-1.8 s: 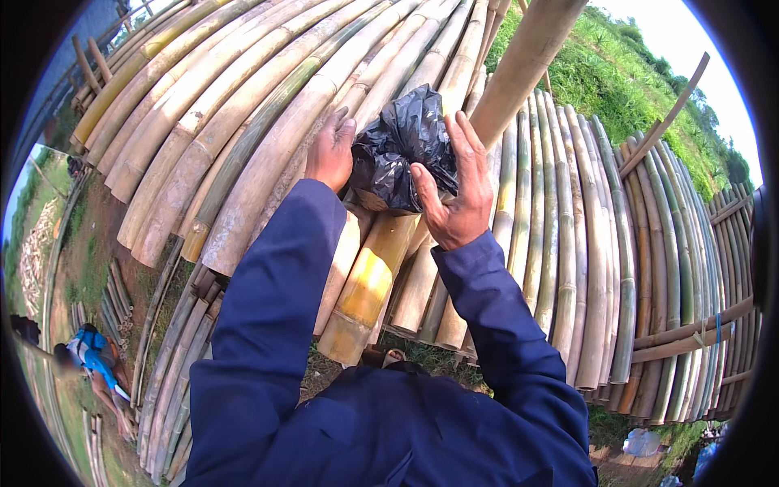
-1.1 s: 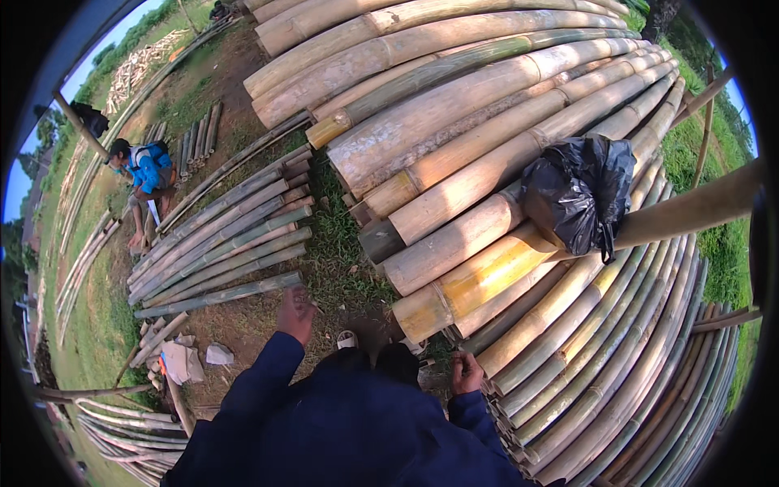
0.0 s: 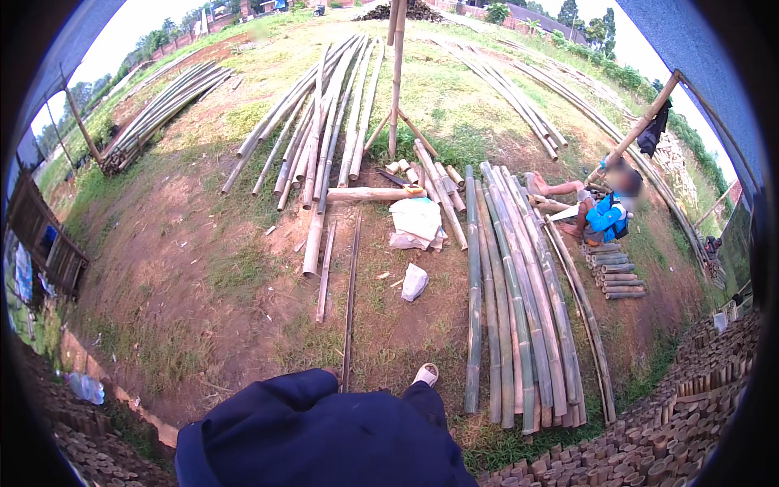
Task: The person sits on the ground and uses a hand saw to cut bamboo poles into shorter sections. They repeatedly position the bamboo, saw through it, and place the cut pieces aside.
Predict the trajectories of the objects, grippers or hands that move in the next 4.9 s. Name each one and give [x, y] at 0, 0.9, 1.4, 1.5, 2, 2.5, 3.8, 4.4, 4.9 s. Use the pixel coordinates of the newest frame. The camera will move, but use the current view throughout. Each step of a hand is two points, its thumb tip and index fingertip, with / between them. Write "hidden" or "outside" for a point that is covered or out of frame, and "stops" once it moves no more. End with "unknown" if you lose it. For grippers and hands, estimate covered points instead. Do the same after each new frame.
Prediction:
left hand: [343, 382]/[339, 380] [372, 339]/[349, 338] [349, 160]/[338, 166] [342, 123]/[328, 131] [309, 80]/[313, 77] [332, 173]/[326, 179] [424, 194]/[428, 198] [374, 223]/[365, 231] [379, 226]/[369, 231]
right hand: [424, 396]/[422, 395] [471, 319]/[471, 324] [428, 270]/[432, 277] [427, 260]/[430, 267] [417, 229]/[422, 236] [389, 193]/[394, 197] [409, 142]/[412, 136] [369, 175]/[362, 178] [373, 175]/[365, 175]

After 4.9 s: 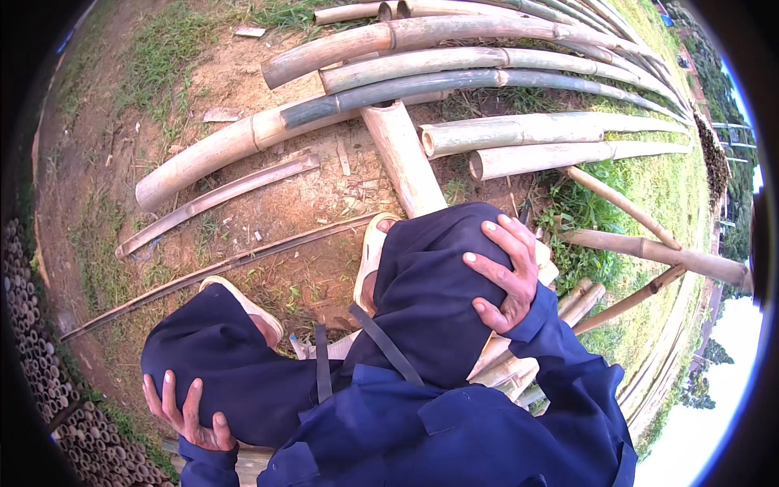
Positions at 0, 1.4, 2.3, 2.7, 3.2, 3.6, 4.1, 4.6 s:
long dark green bamboo pole: [499, 78] [499, 78] [516, 88] [525, 114] [526, 114] [534, 117] [522, 93] [432, 108]
left hand: [217, 412]/[193, 380] [321, 121]/[289, 90] [312, 142]/[303, 119] [324, 180]/[318, 144] [406, 152]/[395, 118] [404, 154]/[398, 131] [322, 153]/[322, 121] [123, 269]/[122, 246]
right hand: [473, 299]/[470, 256] [506, 215]/[515, 200] [508, 211]/[516, 200] [509, 216]/[519, 205] [512, 217]/[521, 206] [496, 210]/[507, 198] [480, 215]/[495, 203] [525, 230]/[533, 219]

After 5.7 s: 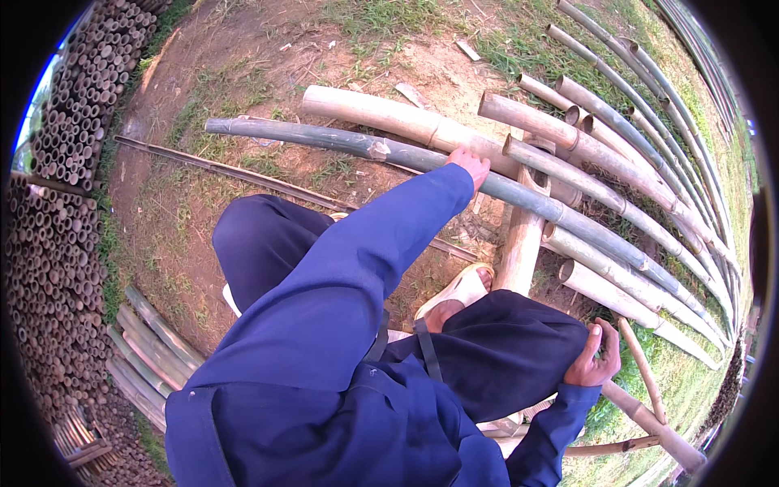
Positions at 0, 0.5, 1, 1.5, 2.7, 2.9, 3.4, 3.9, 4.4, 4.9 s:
long dark green bamboo pole: [493, 185] [511, 184] [468, 174] stops
pale split bamboo strip: [604, 222] [604, 222] [604, 222] hidden [288, 224] [253, 241] [158, 261] [157, 200] [176, 167] [189, 156]
left hand: [470, 184]/[477, 166] [435, 171]/[443, 148] [405, 196]/[424, 186] [416, 173]/[420, 163] [388, 233]/[397, 209] [377, 223]/[387, 204] [330, 179]/[333, 159] [324, 153]/[333, 132] [310, 137]/[323, 116] [327, 136]/[327, 108]
right hand: [599, 328]/[599, 321] [594, 334]/[597, 325] [593, 333]/[596, 324] [596, 336]/[596, 329] [592, 318]/[593, 313] [592, 311]/[590, 307] [592, 311]/[591, 305] [595, 313]/[593, 310] stops

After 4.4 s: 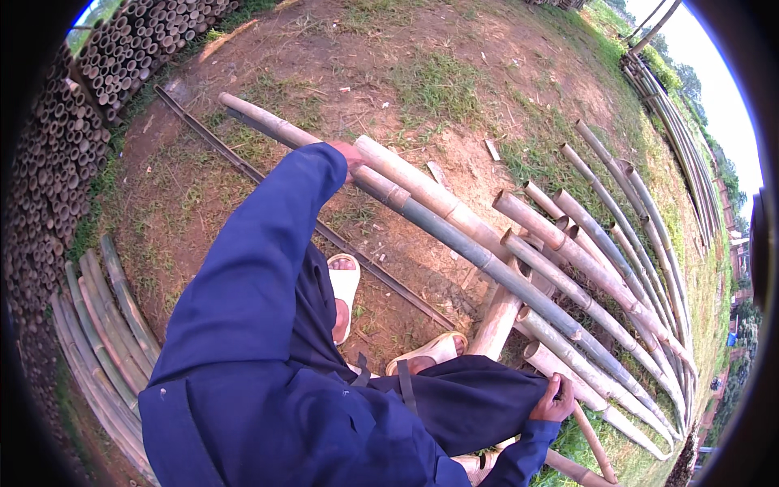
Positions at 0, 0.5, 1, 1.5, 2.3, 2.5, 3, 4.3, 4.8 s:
long dark green bamboo pole: [472, 251] [472, 251] [472, 251] [472, 251] [507, 279] [512, 281] [539, 302] [557, 320] [524, 290]
pale split bamboo strip: [310, 142] [319, 142] [321, 146] [316, 153] [313, 150] [319, 153] [380, 188] [380, 193] [373, 189]
hand saw with orange-yellow handle: hidden hidden hidden hidden [524, 405] [524, 405] [524, 405] [463, 444] [548, 468]
left hand: [349, 179]/[365, 166] [362, 184]/[371, 160] [366, 189]/[379, 167] [358, 195]/[374, 174] [333, 192]/[348, 174] [341, 196]/[355, 179] [412, 236]/[423, 216] stops
right hand: [557, 378]/[555, 376] [558, 377]/[555, 376] [555, 384]/[555, 382] [556, 390]/[555, 386] [553, 406]/[554, 402] [553, 413]/[553, 410] [549, 413]/[553, 405] [428, 452]/[433, 455] outside

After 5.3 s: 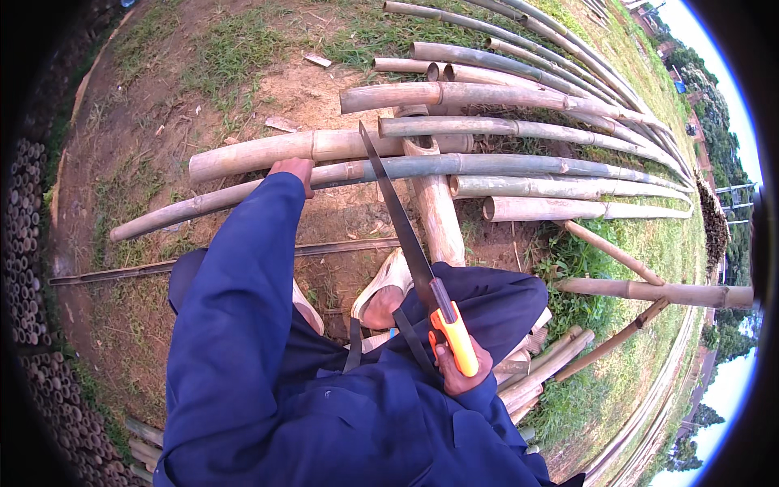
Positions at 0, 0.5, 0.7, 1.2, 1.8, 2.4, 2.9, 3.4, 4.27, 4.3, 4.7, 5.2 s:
long dark green bamboo pole: [426, 164] [414, 169] [409, 172] [418, 169] [423, 166] [425, 165] [427, 165] [422, 166] stops
pale split bamboo strip: [234, 195] [237, 195] [236, 199] [241, 194] [251, 189] [250, 188] [250, 187] [245, 193] [245, 193] [243, 195] [239, 204] [314, 228]
hand saw with orange-yellow handle: [420, 268] [403, 264] [401, 252] [405, 248] [400, 269] [400, 288] [399, 251] [406, 290] [399, 265] [403, 282] [401, 248] [402, 261]
right hand: [439, 346]/[444, 329] [417, 341]/[421, 325] [413, 330]/[416, 314] [414, 329]/[415, 315] [403, 343]/[404, 329] [403, 358]/[406, 342] [402, 335]/[404, 322] [410, 362]/[413, 346] [403, 343]/[406, 335] [408, 353]/[410, 342] [408, 320]/[410, 314] [410, 343]/[411, 328]

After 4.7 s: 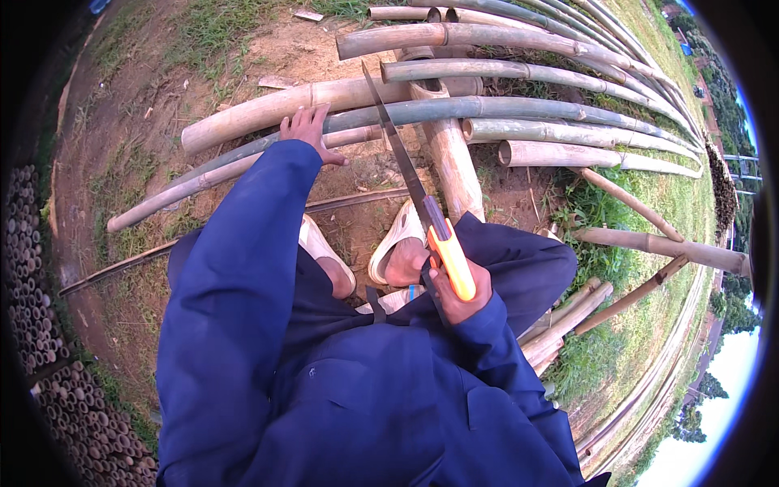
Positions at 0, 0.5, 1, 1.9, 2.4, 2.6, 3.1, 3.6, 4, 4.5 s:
pale split bamboo strip: [237, 168] [322, 183] stops
hand saw with orange-yellow handle: [417, 195] [420, 209] [432, 229] [431, 237] [420, 202] [436, 245] [421, 211] [432, 228] [420, 202] [434, 246]
left hand: [337, 148]/[324, 104] [315, 146]/[307, 127] [314, 142]/[309, 131] [313, 150]/[307, 134] [316, 138]/[308, 126] stops
right hand: [432, 273]/[433, 266] [435, 297]/[435, 281] [446, 315]/[445, 295] [445, 318]/[445, 300] [440, 292]/[438, 270] [448, 321]/[447, 298] [440, 292]/[439, 278] [450, 308]/[448, 289] [435, 290]/[436, 281] [444, 308]/[443, 296]

